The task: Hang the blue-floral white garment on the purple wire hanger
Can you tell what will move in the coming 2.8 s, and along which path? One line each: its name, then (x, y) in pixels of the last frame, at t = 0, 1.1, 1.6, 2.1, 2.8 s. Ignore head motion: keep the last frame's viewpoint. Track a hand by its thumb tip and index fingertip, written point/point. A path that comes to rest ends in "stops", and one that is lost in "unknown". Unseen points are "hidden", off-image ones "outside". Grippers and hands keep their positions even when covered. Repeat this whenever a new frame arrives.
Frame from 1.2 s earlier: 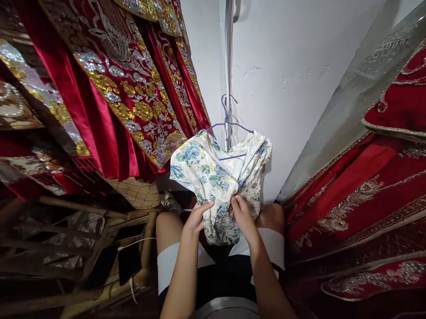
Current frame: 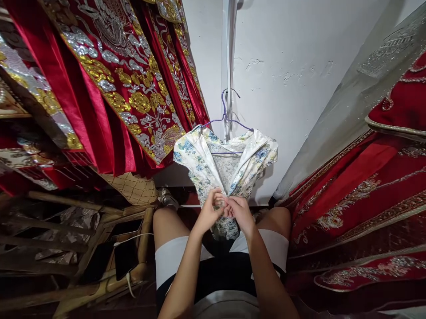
blue-floral white garment: (224, 177) (221, 172) (221, 184) (229, 208) (219, 187)
left hand: (226, 205)/(221, 195) (203, 126)/(204, 130) (183, 185)/(185, 177) (232, 189)/(235, 190) (192, 177)/(184, 185)
right hand: (224, 199)/(225, 209) (227, 153)/(229, 162) (232, 192)/(234, 202) unknown

